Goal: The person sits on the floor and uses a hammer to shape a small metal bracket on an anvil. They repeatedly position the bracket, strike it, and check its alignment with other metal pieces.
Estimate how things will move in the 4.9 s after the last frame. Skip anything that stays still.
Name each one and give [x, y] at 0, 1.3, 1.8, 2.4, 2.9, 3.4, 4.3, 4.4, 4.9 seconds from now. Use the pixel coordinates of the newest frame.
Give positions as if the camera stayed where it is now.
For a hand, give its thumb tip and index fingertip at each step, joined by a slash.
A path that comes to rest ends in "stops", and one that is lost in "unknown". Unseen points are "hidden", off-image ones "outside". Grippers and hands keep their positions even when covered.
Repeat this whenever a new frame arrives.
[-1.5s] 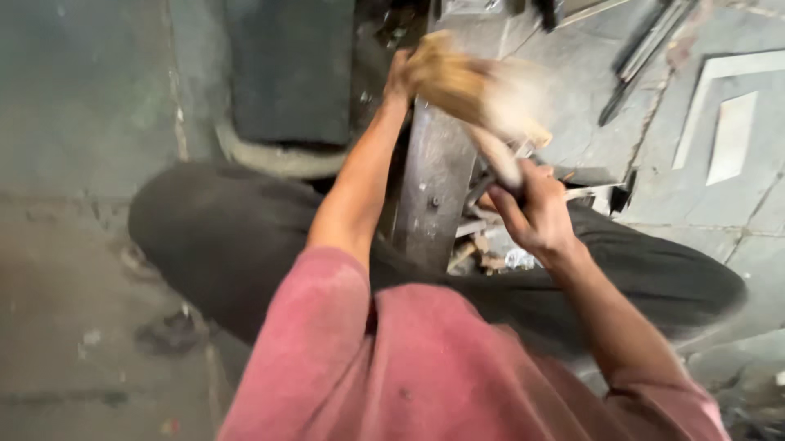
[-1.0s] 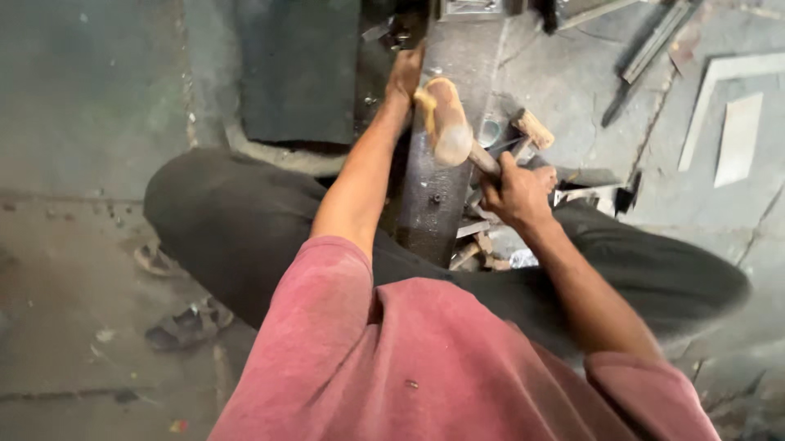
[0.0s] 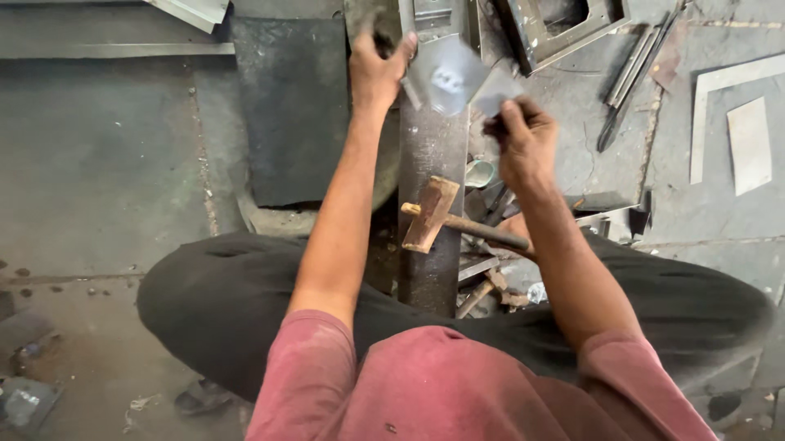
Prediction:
octagonal metal bracket with tab: [454, 77] [437, 104] stops
rectangular flanged metal housing: [439, 17] [433, 120] stops
small square metal latch piece: [432, 7] [432, 7] [433, 140] [438, 137] stops
left hand: [407, 34]/[389, 12] [420, 106]/[389, 72] [409, 120]/[382, 86] [405, 117]/[383, 85] [407, 118]/[386, 87] [419, 162]/[376, 114] [439, 172]/[403, 127] [438, 169]/[403, 128] [437, 165]/[408, 130]
right hand: [506, 103]/[502, 103] [458, 154]/[465, 130] [447, 183]/[438, 140] [442, 179]/[445, 135] stops

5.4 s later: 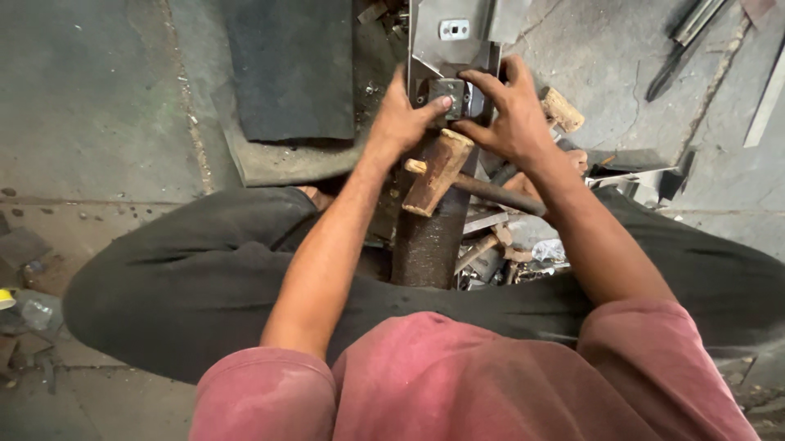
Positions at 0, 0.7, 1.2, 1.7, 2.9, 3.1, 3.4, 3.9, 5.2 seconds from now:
large wooden mallet: [445, 175] [445, 175] [445, 175] [445, 175] [445, 175] [445, 175] [445, 175] [565, 89] [549, 68]
octagonal metal bracket with tab: [457, 29] [460, 41] [463, 44] [464, 48] hidden hidden [498, 36] [434, 40] [430, 34]
rectangular flanged metal housing: [453, 54] [455, 53] [455, 50] [457, 52] outside outside stops
small square metal latch piece: [448, 98] [450, 110] [453, 112] [454, 114] hidden hidden hidden hidden hidden
left hand: [449, 101]/[423, 64] [451, 112]/[424, 74] [455, 114]/[428, 75] [456, 117]/[429, 79] unknown
right hand: [463, 128]/[470, 76] [513, 47]/[518, 58] [517, 44]/[518, 51] [517, 55]/[511, 56] unknown

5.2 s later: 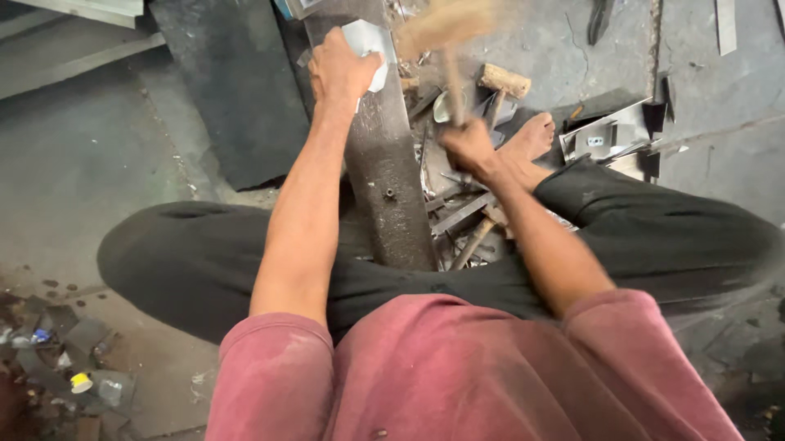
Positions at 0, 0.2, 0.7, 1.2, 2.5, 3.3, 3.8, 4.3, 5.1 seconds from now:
large wooden mallet: [450, 34] [652, 32] [471, 41] [550, 10] [307, 29] [324, 110] hidden hidden hidden
octagonal metal bracket with tab: [365, 51] [369, 50] [367, 50] [388, 53] [381, 72] [379, 69] [291, 56] outside [379, 36]
rectangular flanged metal housing: [312, 6] [312, 6] [312, 6] [312, 6] [312, 6] [312, 6] [312, 6] [312, 6] [339, 28]
left hand: [377, 55]/[345, 40] [378, 54]/[347, 40] [380, 52]/[347, 38] [395, 60]/[362, 22] [355, 13]/[367, 28] [357, 17]/[367, 27] outside/[286, 17] outside [357, 75]/[334, 59]
right hand: [463, 108]/[468, 121] [520, 74]/[514, 87] [450, 132]/[459, 134] [480, 98]/[492, 101] [434, 114]/[447, 84] [441, 133]/[448, 101] [462, 126]/[469, 118] [447, 4]/[439, 4] [422, 5]/[422, 10]

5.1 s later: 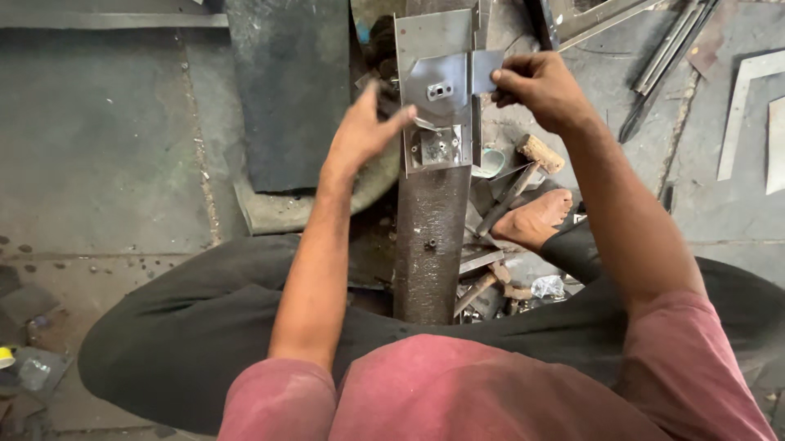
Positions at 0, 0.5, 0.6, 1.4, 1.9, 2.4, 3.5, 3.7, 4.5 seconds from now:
rectangular flanged metal housing: [437, 89] [441, 86] [443, 89] [442, 101] [442, 103] [443, 103] [444, 106] [443, 104] [444, 82]
left hand: [414, 119]/[391, 94] [428, 91]/[395, 67] [429, 90]/[394, 65] [412, 165]/[392, 91] [410, 165]/[391, 93] [411, 167]/[393, 96] [450, 164]/[402, 108] [448, 155]/[403, 107] [446, 159]/[412, 121]
right hand: [495, 74]/[490, 77] [501, 71]/[503, 78] [502, 85]/[503, 90] [454, 169]/[458, 122] [452, 167]/[455, 122] [454, 166]/[458, 122] [452, 165]/[458, 122] [454, 167]/[457, 122] [499, 98]/[501, 102]

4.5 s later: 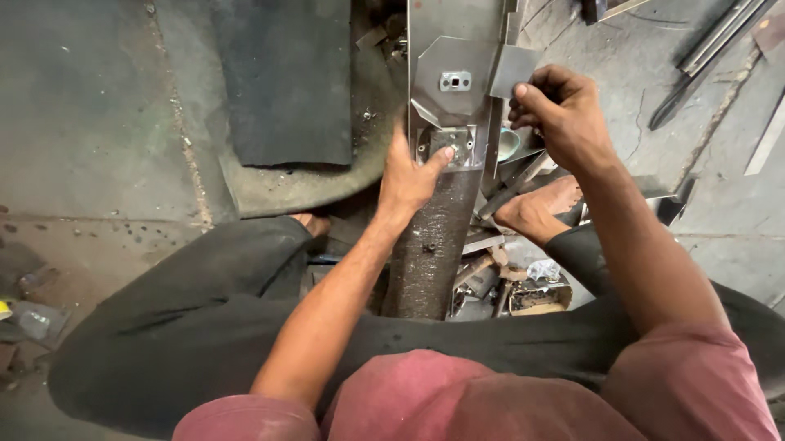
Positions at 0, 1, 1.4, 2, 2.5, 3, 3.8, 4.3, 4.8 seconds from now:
rectangular flanged metal housing: [456, 83] [454, 72] [454, 71] [455, 74] [447, 65] [431, 102] [424, 82] [418, 67] [418, 67]
small square metal latch piece: [449, 147] [445, 159] [445, 159] [446, 158] [442, 143] [467, 207] [479, 172] [492, 135] [435, 112]
left hand: [451, 150]/[418, 102] [449, 160]/[428, 124] [449, 159]/[423, 121] [449, 160]/[422, 120] [442, 150]/[402, 96] [360, 72]/[371, 50] [438, 117]/[436, 107] [482, 127]/[486, 113] [427, 112]/[424, 99]
right hand: [519, 85]/[520, 88] [512, 90]/[511, 89] [513, 99]/[510, 98] [516, 130]/[520, 131] [446, 170]/[449, 125] [462, 221]/[485, 211] [421, 231]/[423, 227] [503, 152]/[509, 151] [488, 177]/[533, 163]

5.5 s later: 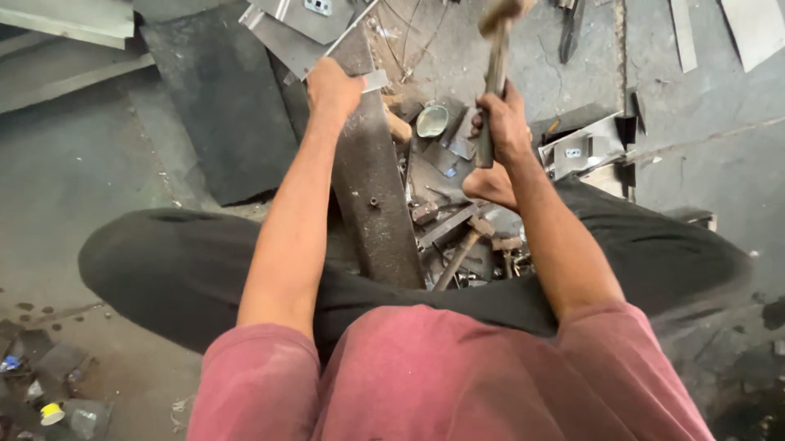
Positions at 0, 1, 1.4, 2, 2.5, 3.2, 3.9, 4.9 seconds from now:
small wooden mallet: [504, 21] [418, 69] [443, 75] [418, 87] [424, 121] [440, 123] hidden hidden
octagonal metal bracket with tab: [318, 9] [318, 9] [318, 9] [318, 9] [318, 9] [318, 9] [341, 46] [348, 38]
rectangular flanged metal housing: [304, 34] [304, 34] [304, 34] [304, 34] [304, 34] [343, 4] [341, 33] [345, 48]
small square metal latch piece: [373, 81] [367, 82] [370, 83] [373, 82] [360, 106] [365, 60] [370, 86] [377, 88]
left hand: [366, 72]/[345, 72] [366, 74]/[336, 66] [372, 74]/[344, 67] [376, 74]/[358, 66] [378, 124]/[364, 111] [342, 25]/[315, 17] [311, 64]/[298, 47] [345, 108]/[306, 42]
right hand: [480, 89]/[482, 76] [438, 146]/[437, 141] [433, 157]/[443, 161] [415, 175]/[419, 165] [397, 190]/[417, 181] [345, 61]/[342, 33] [372, 95]/[370, 72] [370, 92]/[375, 78]

